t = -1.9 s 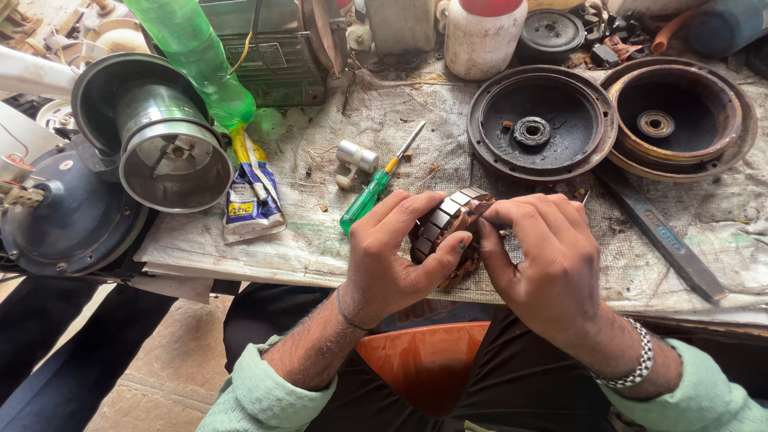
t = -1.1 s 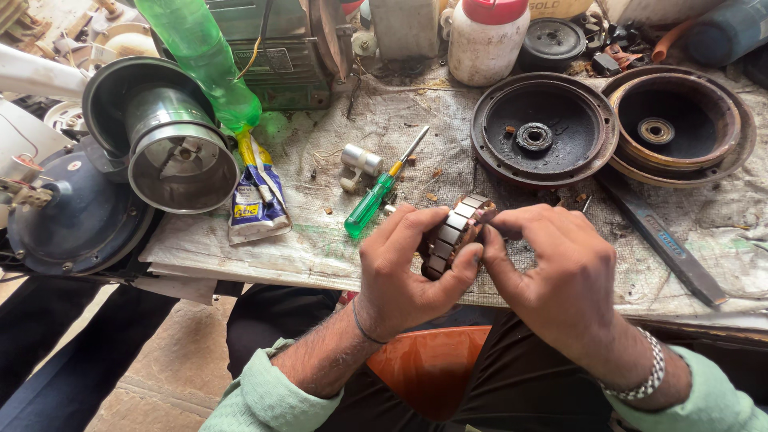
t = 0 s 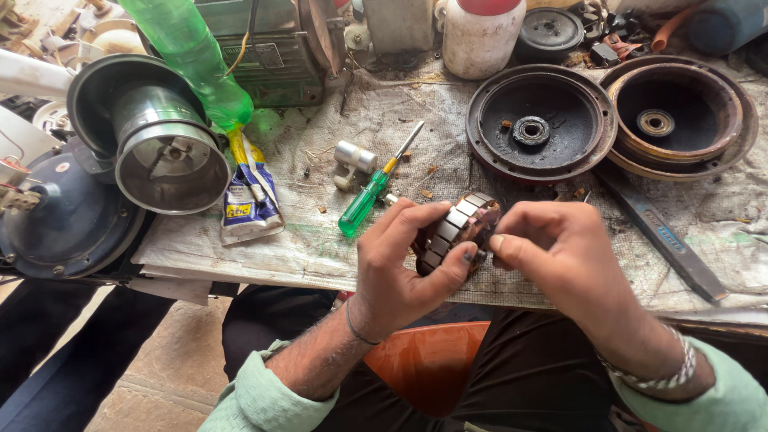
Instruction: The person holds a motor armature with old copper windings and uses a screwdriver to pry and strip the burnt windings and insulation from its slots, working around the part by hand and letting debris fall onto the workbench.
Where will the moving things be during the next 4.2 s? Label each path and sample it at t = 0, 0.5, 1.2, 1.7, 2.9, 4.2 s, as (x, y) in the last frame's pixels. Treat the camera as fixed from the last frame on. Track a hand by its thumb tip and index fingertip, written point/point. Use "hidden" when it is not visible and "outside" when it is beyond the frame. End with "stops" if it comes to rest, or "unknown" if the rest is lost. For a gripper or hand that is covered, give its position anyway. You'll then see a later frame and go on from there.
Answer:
left hand: (467, 246)/(446, 204) (453, 221)/(454, 182) (464, 248)/(484, 224) (470, 246)/(476, 229) (445, 226)/(444, 220) (471, 237)/(453, 222)
right hand: (498, 243)/(494, 249) (523, 218)/(539, 224) (494, 229)/(490, 187) (490, 233)/(487, 190) (480, 245)/(488, 206) (479, 247)/(487, 212)

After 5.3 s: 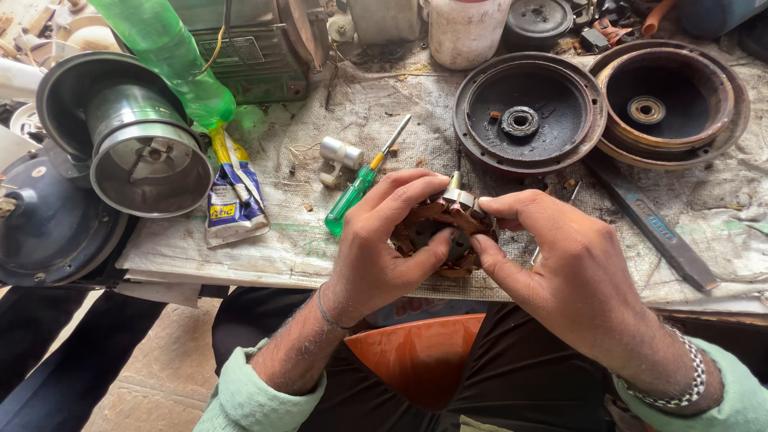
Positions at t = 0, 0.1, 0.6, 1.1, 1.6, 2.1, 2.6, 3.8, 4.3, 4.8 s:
orange-handled tester screwdriver: (551, 234) (551, 234) (551, 234) (551, 234) (548, 263) (573, 231) (552, 254) (526, 264) (541, 252) (539, 251)
left hand: (446, 235)/(445, 179) (448, 236)/(443, 179) (447, 233)/(445, 222) (451, 231)/(441, 221) (448, 235)/(442, 222) (455, 233)/(450, 220) (460, 232)/(451, 223) (463, 230)/(456, 220) (456, 237)/(447, 229) (412, 211)/(399, 210)
right hand: (480, 245)/(486, 202) (480, 243)/(484, 201) (557, 211)/(554, 197) (594, 230)/(562, 197) (575, 242)/(553, 213) (581, 229)/(568, 201) (497, 239)/(513, 220) (488, 253)/(501, 238) (489, 249)/(502, 235) (500, 246)/(510, 229)

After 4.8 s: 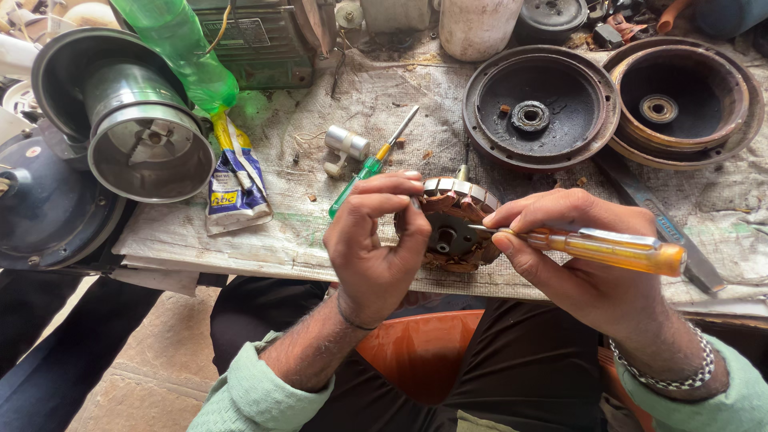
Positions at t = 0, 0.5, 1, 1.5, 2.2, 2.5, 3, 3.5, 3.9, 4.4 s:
orange-handled tester screwdriver: (578, 245) (578, 246) (594, 256) (588, 263) (576, 272) (560, 285) (541, 289) (528, 282) (519, 282) (538, 259)
left hand: (416, 204)/(404, 203) (372, 169)/(352, 140) (460, 235)/(450, 196) (451, 223)/(458, 196) (445, 212)/(448, 190) (442, 214)/(448, 181) (439, 209)/(436, 186) (447, 220)/(444, 180) (449, 216)/(446, 179) (451, 215)/(451, 180)
right hand: (505, 242)/(517, 226) (503, 242)/(516, 228) (516, 234)/(536, 225) (508, 241)/(532, 230) (501, 251)/(529, 234) (493, 254)/(515, 239) (489, 262)/(501, 242) (479, 254)/(492, 235) (475, 250)/(495, 240) (484, 243)/(494, 225)

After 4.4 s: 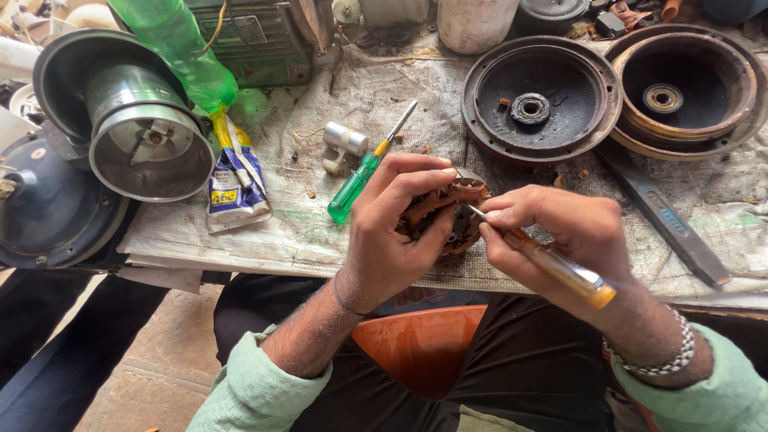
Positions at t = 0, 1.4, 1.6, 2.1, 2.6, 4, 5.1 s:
motor armature with copper windings: (443, 212) (442, 213) (442, 213) (443, 212) (443, 212) (452, 257) (454, 251)
orange-handled tester screwdriver: (540, 253) (505, 276) (505, 276) (491, 277) (493, 277) (632, 287) (620, 311)
left hand: (451, 210)/(450, 175) (438, 209)/(441, 171) (438, 209)/(441, 171) (438, 211)/(442, 172) (444, 207)/(441, 169) (459, 292)/(464, 246) (456, 281)/(466, 237)
right hand: (485, 237)/(494, 220) (466, 241)/(484, 237) (466, 239)/(485, 236) (456, 244)/(480, 239) (459, 238)/(484, 236) (554, 296)/(594, 255) (527, 296)/(559, 279)

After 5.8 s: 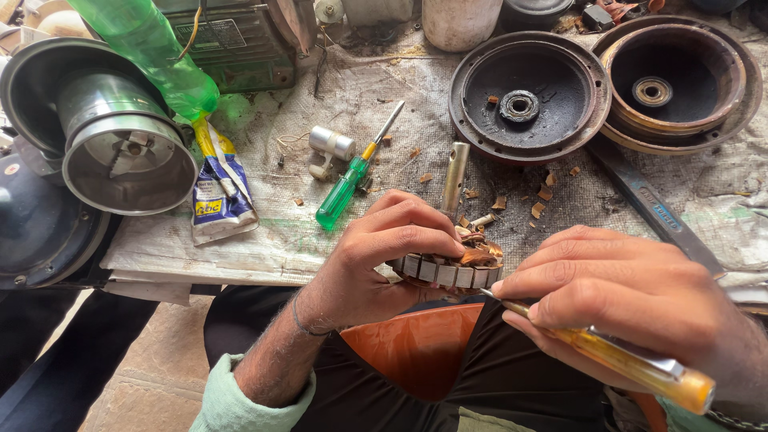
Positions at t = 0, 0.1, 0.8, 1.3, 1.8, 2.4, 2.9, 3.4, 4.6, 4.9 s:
motor armature with copper windings: (446, 262) (446, 262) (446, 262) (442, 252) (443, 242) (432, 200) stops
orange-handled tester screwdriver: (594, 343) (594, 344) (595, 333) (583, 319) (591, 265) (607, 223) (507, 246) (481, 247) (518, 245) (503, 248)
left hand: (453, 295)/(458, 250) (453, 294)/(458, 250) (455, 293)/(458, 250) (452, 284)/(455, 237) (450, 269)/(455, 219) (426, 206)/(404, 143) (425, 214)/(411, 153) stops
right hand: (518, 336)/(541, 317) (522, 340)/(542, 318) (520, 335)/(544, 311) (502, 315)/(530, 293) (514, 276)/(539, 250) (526, 217)/(558, 190) (472, 235)/(486, 210) (463, 233)/(469, 209) (477, 229)/(488, 211) (471, 229)/(483, 214)

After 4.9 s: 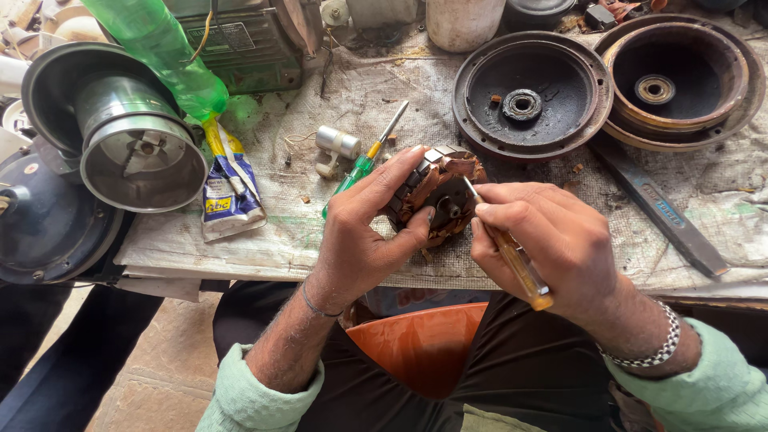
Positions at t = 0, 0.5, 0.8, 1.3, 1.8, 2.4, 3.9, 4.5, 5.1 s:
orange-handled tester screwdriver: (506, 245) (531, 221) (542, 195) (507, 237) (509, 255) (514, 272) (517, 223) (487, 211) (500, 207)
left hand: (425, 215)/(419, 148) (420, 214)/(423, 149) (421, 215)/(421, 148) (433, 196)/(439, 154) (438, 196)/(445, 172) (445, 203)/(449, 185) (377, 158)/(376, 149) (438, 189)/(430, 145) (446, 201)/(442, 152)
right hand: (474, 226)/(487, 211) (490, 214)/(494, 195) (499, 199)/(494, 184) (473, 233)/(473, 209) (475, 232)/(491, 223) (481, 245)/(495, 235) (471, 212)/(488, 199) (453, 197)/(468, 190) (456, 196)/(479, 187)

